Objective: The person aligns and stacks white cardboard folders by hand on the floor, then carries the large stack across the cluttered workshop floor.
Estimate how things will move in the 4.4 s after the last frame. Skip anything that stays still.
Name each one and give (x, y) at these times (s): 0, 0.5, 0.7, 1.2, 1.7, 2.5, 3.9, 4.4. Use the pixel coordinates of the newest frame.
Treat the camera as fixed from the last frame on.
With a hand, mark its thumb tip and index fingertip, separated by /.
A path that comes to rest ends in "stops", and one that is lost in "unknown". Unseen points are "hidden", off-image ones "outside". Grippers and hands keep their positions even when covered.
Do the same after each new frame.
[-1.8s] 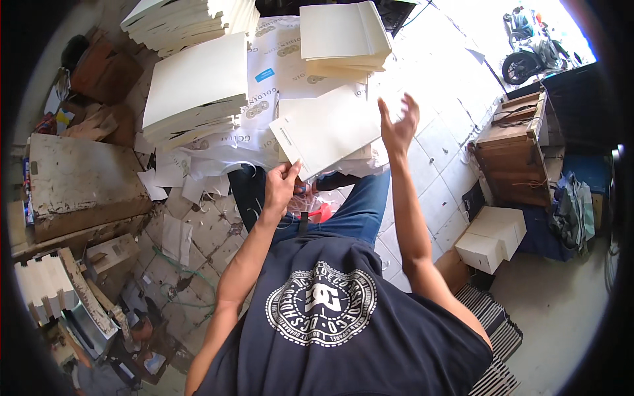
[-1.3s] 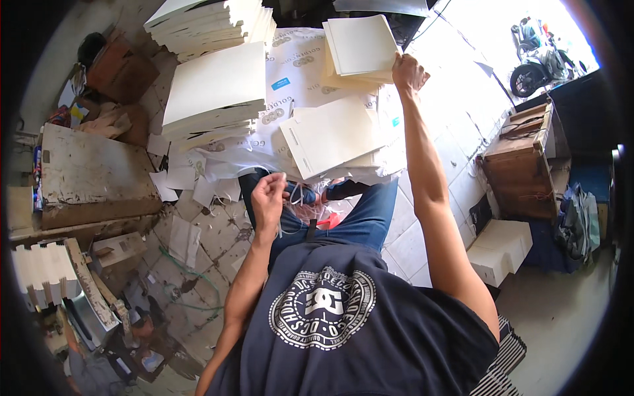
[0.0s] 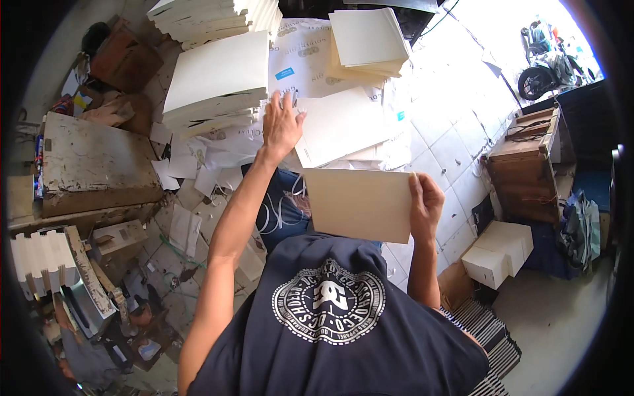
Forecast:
cream folded paper sheet: (359, 205) (344, 215) (352, 213) (352, 211) (319, 222) (423, 193) (334, 121) (334, 123)
left hand: (309, 116)/(303, 107) (321, 126)/(313, 117) (305, 113)/(296, 106) (271, 159)/(266, 162) (365, 211)/(361, 181) (324, 243)/(324, 239) (305, 137)/(293, 155) (307, 140)/(295, 157)
right hand: (410, 180)/(402, 183) (387, 191)/(382, 184) (398, 197)/(393, 189) (395, 198)/(389, 189) (376, 194)/(373, 187) (474, 189)/(472, 181) (372, 129)/(379, 130) (372, 130)/(383, 131)

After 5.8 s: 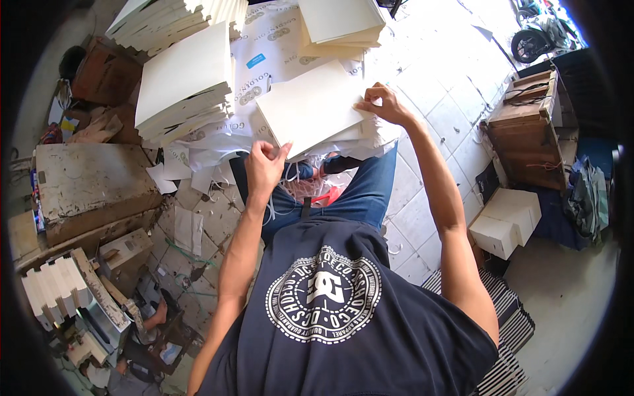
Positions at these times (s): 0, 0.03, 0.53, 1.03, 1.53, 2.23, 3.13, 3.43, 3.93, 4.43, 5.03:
cream book block: hidden hidden (313, 111) (296, 121) (167, 72) (178, 76) hidden hidden hidden hidden hidden
cream folded paper sheet: (311, 107) (311, 108) (310, 106) (296, 118) (172, 66) (182, 71) stops
cream folded paper sheet: (340, 16) (340, 16) (340, 16) (340, 16) (340, 16) (351, 11) (306, 73) (311, 183) (298, 197) (378, 95) (327, 103)
left hand: (287, 140)/(277, 153) (288, 145)/(278, 158) (291, 151)/(293, 167) (257, 149)/(275, 160) (105, 154)/(122, 114) (89, 188)/(95, 144) (357, 151)/(339, 119) (343, 145)/(339, 142) (333, 191)/(330, 186) (284, 163)/(277, 159) (286, 151)/(277, 146)
right hand: (357, 107)/(367, 102) (358, 107)/(367, 101) (317, 174)/(317, 131) (326, 127)/(316, 112) (176, 110)/(162, 96) (392, 14)/(395, 14) (395, 87)/(399, 86) (359, 163)/(358, 151) (349, 170)/(346, 169) (430, 116)/(429, 107) (371, 110)/(370, 110)

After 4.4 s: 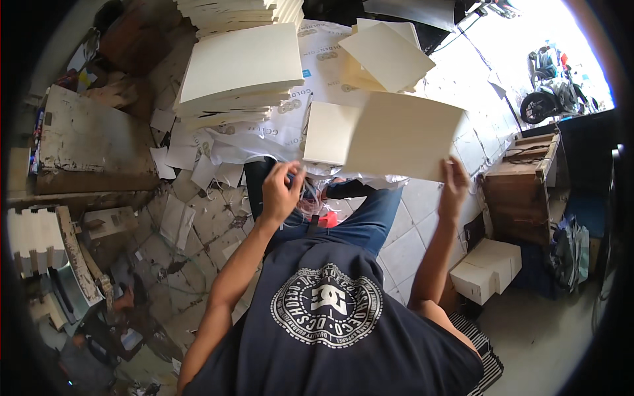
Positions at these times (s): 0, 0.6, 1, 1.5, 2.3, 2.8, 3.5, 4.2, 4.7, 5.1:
cream book block: (332, 134) hidden hidden hidden hidden hidden (350, 139) (382, 118) (370, 142) (383, 150)
cream folded paper sheet: (404, 136) (354, 132) (352, 135) (351, 133) (348, 134) (349, 135) (350, 134) (384, 115) hidden hidden
cream folded paper sheet: (387, 56) (387, 56) (387, 56) (387, 56) (387, 56) (387, 56) (387, 56) (387, 56) (407, 63) (405, 170)
left hand: (309, 178)/(302, 172) (311, 167)/(303, 161) (310, 164)/(304, 160) (312, 158)/(305, 170) (311, 158)/(303, 171) (312, 158)/(303, 170) (308, 157)/(300, 168) (352, 162)/(350, 159) (327, 154)/(324, 166) (380, 180)/(382, 153)
right hand: (446, 163)/(446, 155) (394, 148)/(392, 147) (392, 150)/(390, 148) (391, 150)/(392, 152) (389, 152)/(391, 157) (388, 153)/(388, 160) (307, 191)/(328, 150) (416, 138)/(421, 130) (431, 68)/(440, 73) (424, 156)/(428, 141)

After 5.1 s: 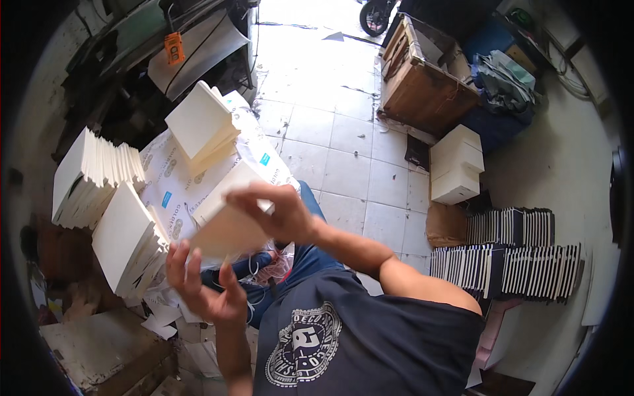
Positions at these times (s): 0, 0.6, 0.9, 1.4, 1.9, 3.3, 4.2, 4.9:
cream book block: (228, 190) (228, 190) (228, 190) (228, 190) hidden hidden (230, 213) (223, 261)
cream folded paper sheet: (233, 230) (262, 284) (304, 202) (221, 192) (232, 203) (234, 208) (233, 207) (228, 253)
left hand: (218, 257)/(195, 247) (249, 265)/(244, 260) (278, 299)/(273, 298) (210, 227)/(213, 241) (219, 234)/(219, 251) (224, 238)/(224, 249) (229, 245)/(237, 259) (248, 264)/(228, 247)
right hand: (241, 202)/(230, 192) (257, 256)/(254, 253) (358, 172)/(357, 161) (260, 177)/(268, 176) (264, 190)/(275, 187) (268, 192)/(276, 185) (260, 261)/(242, 230) (264, 236)/(251, 231)

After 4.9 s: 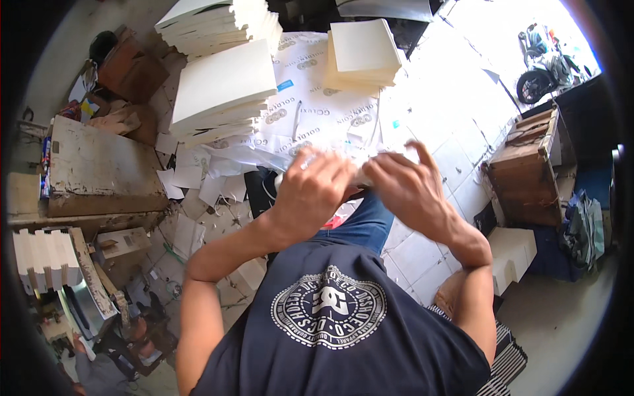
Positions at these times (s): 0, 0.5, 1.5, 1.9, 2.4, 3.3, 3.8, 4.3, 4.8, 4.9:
cream book block: (342, 173) (198, 47) (220, 83) hidden hidden hidden hidden hidden hidden hidden
cream folded paper sheet: (342, 170) (202, 38) (220, 78) hidden hidden hidden hidden hidden hidden hidden
stack of cream book blocks: hidden hidden (221, 90) (223, 82) (224, 77) (227, 96) (366, 93) (366, 110) (367, 99) (372, 96)
left hand: (344, 193)/(343, 166) (167, 99)/(170, 76) (166, 109)/(167, 104) (179, 97)/(181, 105) (177, 96)/(182, 106) (159, 125)/(181, 134) (307, 150)/(298, 114) (343, 133)/(314, 99) (336, 117)/(318, 96) (342, 103)/(324, 92)
right hand: (379, 183)/(375, 170) (251, 73)/(234, 52) (290, 63)/(293, 69) (268, 60)/(270, 72) (256, 52)/(267, 66) (261, 80)/(264, 71) (398, 129)/(396, 105) (402, 130)/(404, 117) (396, 117)/(401, 105) (404, 113)/(401, 105)

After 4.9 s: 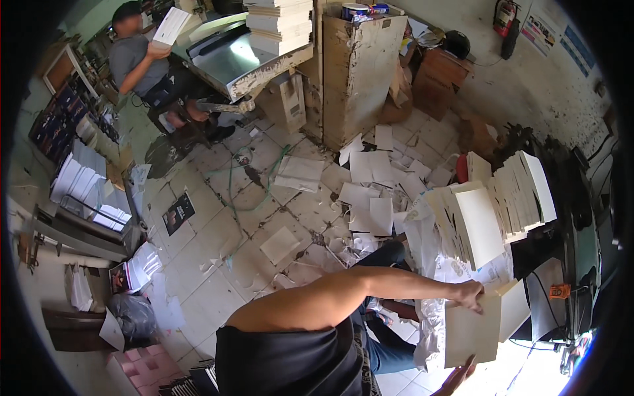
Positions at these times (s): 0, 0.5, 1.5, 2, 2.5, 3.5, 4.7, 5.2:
stack of cream book blocks: (473, 327) (461, 313) (454, 317) stops
stack of cream book blocks: (473, 224) (473, 224) (460, 223) (460, 222) (462, 219) (471, 208) (476, 217) (512, 277)
left hand: (477, 317)/(479, 299) (458, 350)/(477, 332) (459, 188)/(451, 184) (458, 182)/(447, 177) (461, 185)/(450, 180) (457, 184)/(456, 179) (483, 225)/(504, 208) (508, 294)/(506, 281)
right hand: (470, 356)/(472, 351) (465, 347)/(460, 345) (484, 249)/(478, 254) (494, 234)/(491, 244) (487, 235)/(482, 245) (477, 247)/(474, 245) (477, 247)/(496, 245) (541, 287)/(524, 299)

